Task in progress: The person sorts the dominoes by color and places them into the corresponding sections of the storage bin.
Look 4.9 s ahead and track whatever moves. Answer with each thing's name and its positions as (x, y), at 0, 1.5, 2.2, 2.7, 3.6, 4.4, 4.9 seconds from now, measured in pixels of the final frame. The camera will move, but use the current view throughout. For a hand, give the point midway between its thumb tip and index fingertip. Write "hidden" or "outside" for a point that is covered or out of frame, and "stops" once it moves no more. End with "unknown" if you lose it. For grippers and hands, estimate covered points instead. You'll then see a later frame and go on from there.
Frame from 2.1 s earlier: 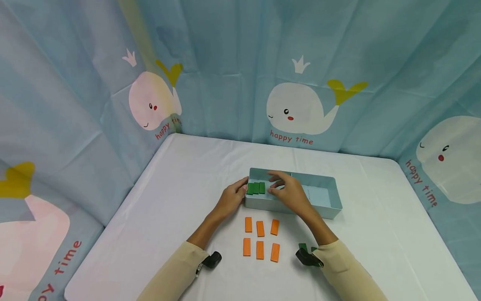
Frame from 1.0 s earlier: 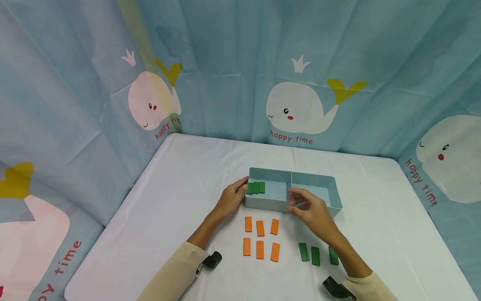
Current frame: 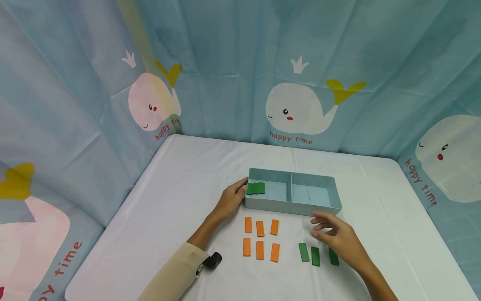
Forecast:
green domino: (334, 257) (334, 257) (332, 253) (326, 245) (309, 228) (292, 216) (283, 207)
right hand: (308, 225) (331, 255) (329, 254) (322, 246) (306, 229) (290, 218) (279, 209)

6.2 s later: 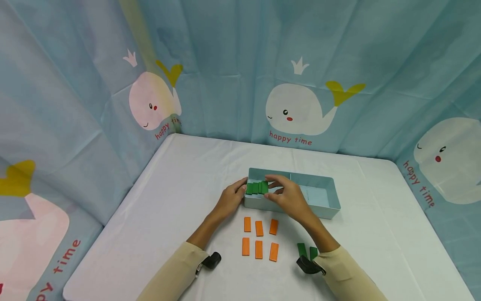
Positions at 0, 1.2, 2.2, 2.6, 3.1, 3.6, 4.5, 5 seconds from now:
green domino: (265, 187) (254, 193) (250, 194) stops
right hand: (260, 187) (249, 188) (249, 188) (254, 187) (261, 191) (271, 201) (291, 222) (301, 231)

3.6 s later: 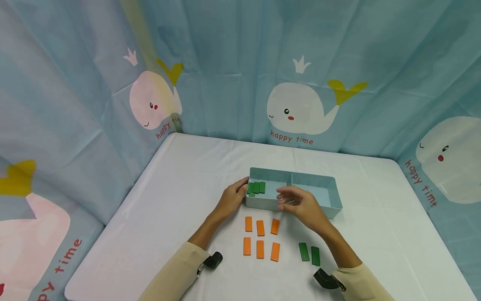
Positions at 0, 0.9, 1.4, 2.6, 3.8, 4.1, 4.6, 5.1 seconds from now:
green domino: (316, 256) (316, 256) (316, 256) (316, 256) (316, 250) (313, 244) (306, 230) (297, 216)
right hand: (273, 201) (292, 221) (303, 230) (312, 254) (312, 250) (310, 244) (303, 231) (295, 217)

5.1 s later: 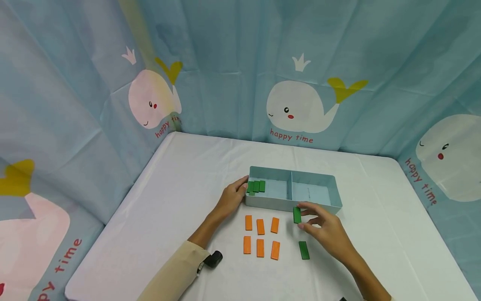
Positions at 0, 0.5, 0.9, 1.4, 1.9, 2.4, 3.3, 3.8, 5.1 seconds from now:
green domino: (297, 215) (288, 206) (281, 199) (272, 193) (269, 189) (265, 187) (259, 191) stops
right hand: (295, 216) (285, 207) (277, 200) (269, 193) (265, 187) (261, 185) (254, 189) (254, 189) (264, 188)

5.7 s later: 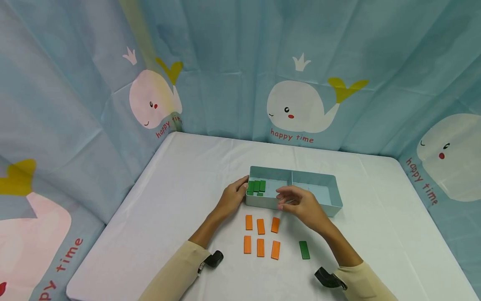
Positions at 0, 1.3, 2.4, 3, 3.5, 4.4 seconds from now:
green domino: (304, 250) (304, 250) (304, 250) (304, 248) (302, 246) (297, 225)
right hand: (273, 201) (290, 228) (299, 248) (298, 250) (297, 247) (294, 226)

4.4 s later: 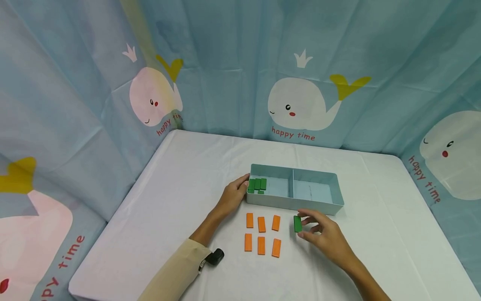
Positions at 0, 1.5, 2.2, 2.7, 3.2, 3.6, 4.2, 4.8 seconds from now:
green domino: (298, 223) (282, 196) (275, 186) (270, 182) (266, 185) (265, 188) (266, 191) (267, 193)
right hand: (295, 224) (279, 197) (271, 186) (266, 181) (262, 184) (260, 185) (259, 188) (263, 184)

